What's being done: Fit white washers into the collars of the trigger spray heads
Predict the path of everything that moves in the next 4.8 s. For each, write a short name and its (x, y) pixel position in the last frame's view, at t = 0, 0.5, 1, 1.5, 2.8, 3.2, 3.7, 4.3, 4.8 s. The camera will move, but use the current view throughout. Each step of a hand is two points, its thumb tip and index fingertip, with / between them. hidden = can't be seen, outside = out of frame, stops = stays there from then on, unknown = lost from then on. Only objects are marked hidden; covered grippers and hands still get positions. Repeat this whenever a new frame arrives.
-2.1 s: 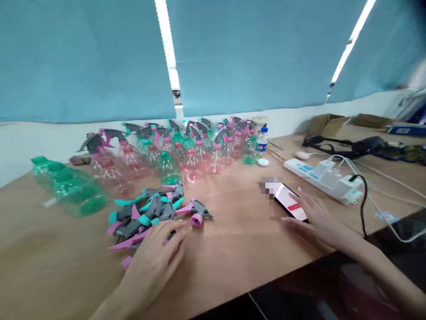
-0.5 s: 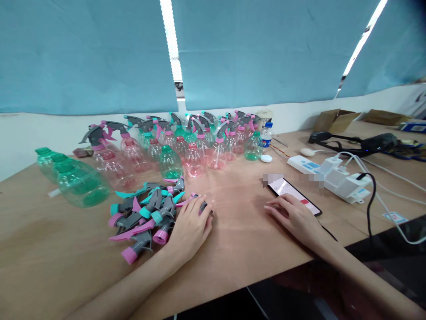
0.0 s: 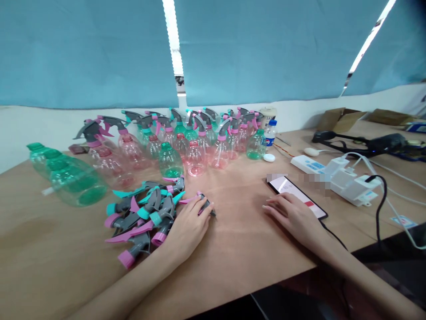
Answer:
left hand: (207, 215)/(213, 208) (208, 217)/(209, 201) (207, 213)/(208, 204) (205, 213)/(208, 207) (200, 217)/(205, 203) (197, 215)/(196, 200) (213, 214)/(216, 200) (212, 216)/(210, 209) (210, 216)/(211, 209)
right hand: (267, 209)/(267, 205) (262, 205)/(263, 201) (205, 233)/(203, 212) (212, 210)/(208, 201) (212, 213)/(207, 201) (212, 214)/(210, 202) (212, 214)/(213, 200) (210, 220)/(209, 211) (209, 224)/(207, 209)

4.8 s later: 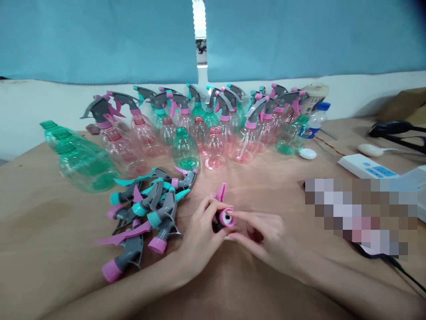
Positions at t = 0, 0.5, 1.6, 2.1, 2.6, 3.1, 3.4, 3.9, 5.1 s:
grey spray head with pink collar and trigger: (222, 214) (223, 216) (225, 218) (227, 214) (232, 210) (234, 212) (236, 214) (228, 204) (227, 204)
white washer: (227, 218) (227, 220) (241, 223) (244, 210) (243, 205) (242, 211) (238, 225) (241, 247) (241, 240)
left hand: (231, 224)/(233, 216) (231, 228)/(234, 219) (240, 229)/(237, 222) (241, 229)/(238, 218) (237, 225)/(234, 209) (239, 227)/(237, 213) (239, 230)/(241, 217) (234, 216)/(231, 204) (231, 217)/(228, 202)
right hand: (232, 238)/(228, 216) (230, 238)/(230, 221) (231, 231)/(241, 234) (240, 214)/(245, 207) (245, 205)/(240, 210) (244, 210)/(246, 207) (241, 221)/(239, 223) (244, 218)/(244, 214) (238, 245)/(242, 239)

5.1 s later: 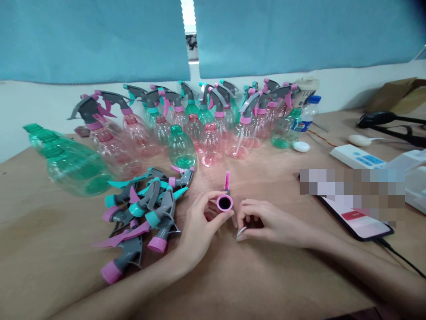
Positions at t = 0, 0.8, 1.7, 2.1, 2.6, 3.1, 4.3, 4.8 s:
grey spray head with pink collar and trigger: (225, 199) (235, 209) (230, 211) (231, 212) (232, 212) (228, 208) (261, 171) (259, 172)
white washer: (241, 233) (237, 216) (238, 215) (238, 215) (236, 213) (234, 211) (258, 176) (256, 176)
left hand: (230, 212)/(226, 197) (240, 225)/(243, 209) (237, 223)/(241, 208) (236, 223)/(240, 208) (235, 220)/(242, 209) (235, 217)/(238, 206) (224, 217)/(231, 207) (225, 217)/(232, 210)
right hand: (238, 239)/(242, 232) (238, 219)/(246, 212) (248, 220)/(243, 216) (247, 221)/(240, 215) (241, 217)/(237, 215) (242, 221)/(235, 218) (257, 182)/(257, 172) (290, 194)/(299, 171)

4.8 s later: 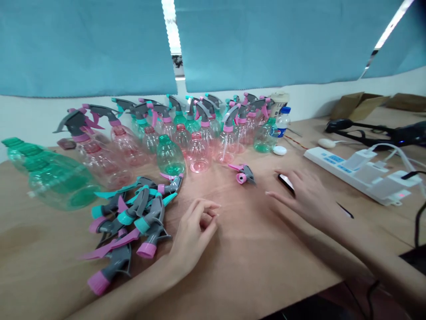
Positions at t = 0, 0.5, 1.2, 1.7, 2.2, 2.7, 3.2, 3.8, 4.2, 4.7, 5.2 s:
grey spray head with teal collar and trigger: (153, 213) (153, 213) (153, 213) (153, 213) (149, 225) (163, 224) (206, 205) (213, 206) (214, 207) (212, 209) (216, 214)
white washer: hidden hidden hidden hidden hidden hidden (209, 206) (215, 209) (217, 209) (216, 209) (221, 215)
black smartphone with lit screen: (313, 194) (318, 191) (324, 188) stops
left hand: (213, 218)/(218, 212) (213, 218)/(218, 210) (213, 219)/(219, 213) (203, 242)/(212, 237) (137, 240)/(134, 235) (152, 236)/(158, 225) (205, 216)/(208, 201) (215, 212)/(221, 194) (219, 217)/(219, 204) (217, 217)/(216, 208) (218, 221)/(223, 209)

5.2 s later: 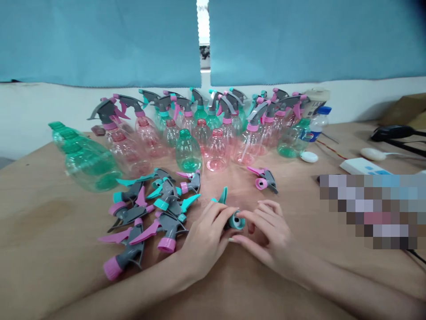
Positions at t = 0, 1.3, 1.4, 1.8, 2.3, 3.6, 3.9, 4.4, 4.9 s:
grey spray head with teal collar and trigger: (232, 218) (232, 216) (230, 215) (228, 213) (226, 212) (223, 211) (223, 211) (223, 211) (227, 212)
white washer: (237, 220) (237, 218) (236, 216) (234, 213) (234, 211) (231, 212) (231, 211) (230, 211) (233, 214)
left hand: (233, 226)/(240, 214) (232, 224)/(240, 213) (231, 223)/(237, 212) (230, 221)/(233, 211) (227, 219)/(233, 209) (227, 219)/(229, 213) (228, 217)/(229, 211) (226, 217)/(229, 211) (227, 219)/(232, 213)
right hand: (235, 237)/(236, 219) (239, 231)/(236, 218) (239, 231)/(237, 217) (235, 234)/(231, 213) (235, 225)/(228, 211) (237, 222)/(225, 212) (241, 214)/(226, 211) (238, 217)/(229, 212) (233, 222)/(233, 216)

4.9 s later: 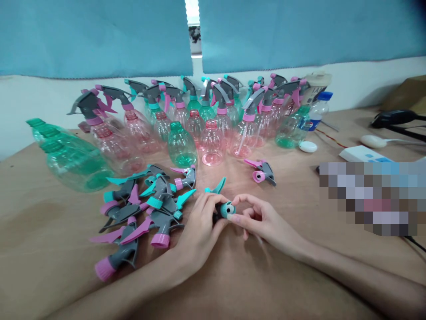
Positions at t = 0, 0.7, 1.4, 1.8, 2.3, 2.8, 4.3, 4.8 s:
grey spray head with teal collar and trigger: (223, 208) (222, 204) (231, 212) (235, 213) (233, 211) (233, 213) (230, 214) (227, 212)
white washer: (229, 210) (231, 213) (237, 218) (238, 217) (236, 215) (237, 216) (233, 220) (235, 212)
left hand: (223, 215)/(228, 209) (225, 213)/(227, 205) (232, 225)/(235, 212) (236, 226)/(239, 211) (235, 224)/(238, 209) (236, 225)/(241, 211) (232, 221)/(239, 213) (228, 219)/(235, 208)
right hand: (229, 219)/(229, 212) (234, 224)/(228, 217) (243, 217)/(235, 217) (250, 207)/(236, 197) (248, 218)/(242, 214) (248, 216)/(243, 217) (240, 221)/(238, 219) (239, 218)/(236, 217)

